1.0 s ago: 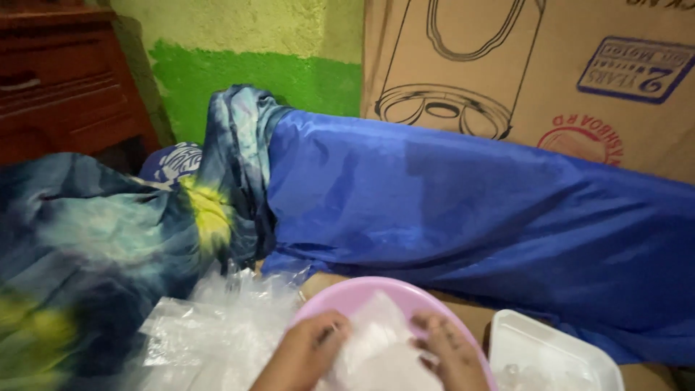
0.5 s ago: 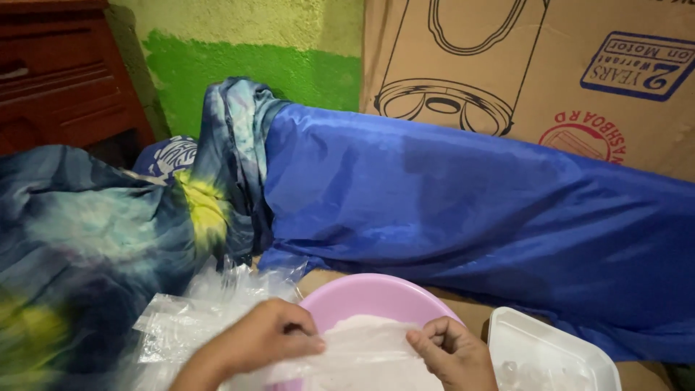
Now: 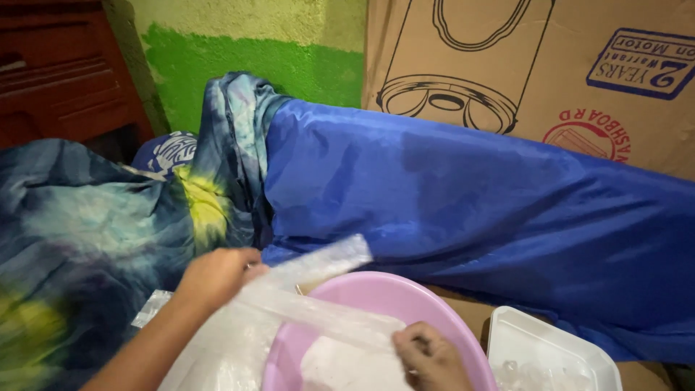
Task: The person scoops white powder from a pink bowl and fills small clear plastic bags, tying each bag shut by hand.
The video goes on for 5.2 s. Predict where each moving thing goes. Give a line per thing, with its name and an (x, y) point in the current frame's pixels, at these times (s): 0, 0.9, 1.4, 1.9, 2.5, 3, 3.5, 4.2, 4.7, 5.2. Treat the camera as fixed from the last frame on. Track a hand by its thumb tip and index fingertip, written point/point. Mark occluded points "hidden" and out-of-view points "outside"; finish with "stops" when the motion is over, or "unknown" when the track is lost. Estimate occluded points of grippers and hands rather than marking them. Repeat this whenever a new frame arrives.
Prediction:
small clear plastic bag: (331, 317) (355, 351) (331, 325) (318, 323) (341, 305) (343, 328) (349, 332) (404, 352) (382, 336) (371, 332)
metal spoon: hidden hidden hidden hidden (390, 387) (414, 358) (424, 336) (428, 349) (460, 323) (410, 379)
left hand: (263, 271)/(260, 265) (347, 344)/(345, 349) (328, 323)/(330, 318) (310, 319)/(317, 315) (336, 304)/(337, 303) (333, 325)/(339, 315) (346, 333)/(354, 322) (399, 358)/(397, 345) (374, 334)/(377, 323) (366, 330)/(369, 318)
right hand: (397, 335)/(404, 347) (361, 360)/(365, 339) outside/(360, 386) (358, 376)/(365, 384) (417, 386)/(407, 383) (457, 350)/(443, 351) (469, 318)/(445, 323) (447, 316)/(438, 316) (497, 313)/(478, 305) outside

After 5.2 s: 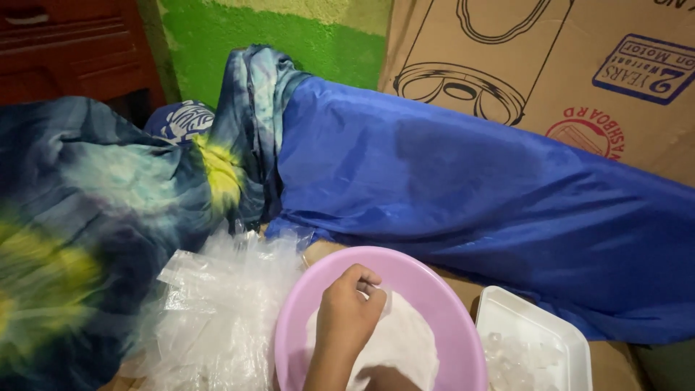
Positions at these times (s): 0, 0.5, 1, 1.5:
small clear plastic bag: (381, 299) (411, 291) (404, 301) (400, 318)
metal spoon: (414, 342) (374, 380) stops
left hand: (377, 297)/(379, 286) (398, 335)/(394, 307) (385, 313)/(375, 310) (389, 307)/(397, 300)
right hand: (365, 365)/(377, 361) (390, 304)/(387, 305) (428, 286)/(414, 293) (383, 325)/(376, 322)

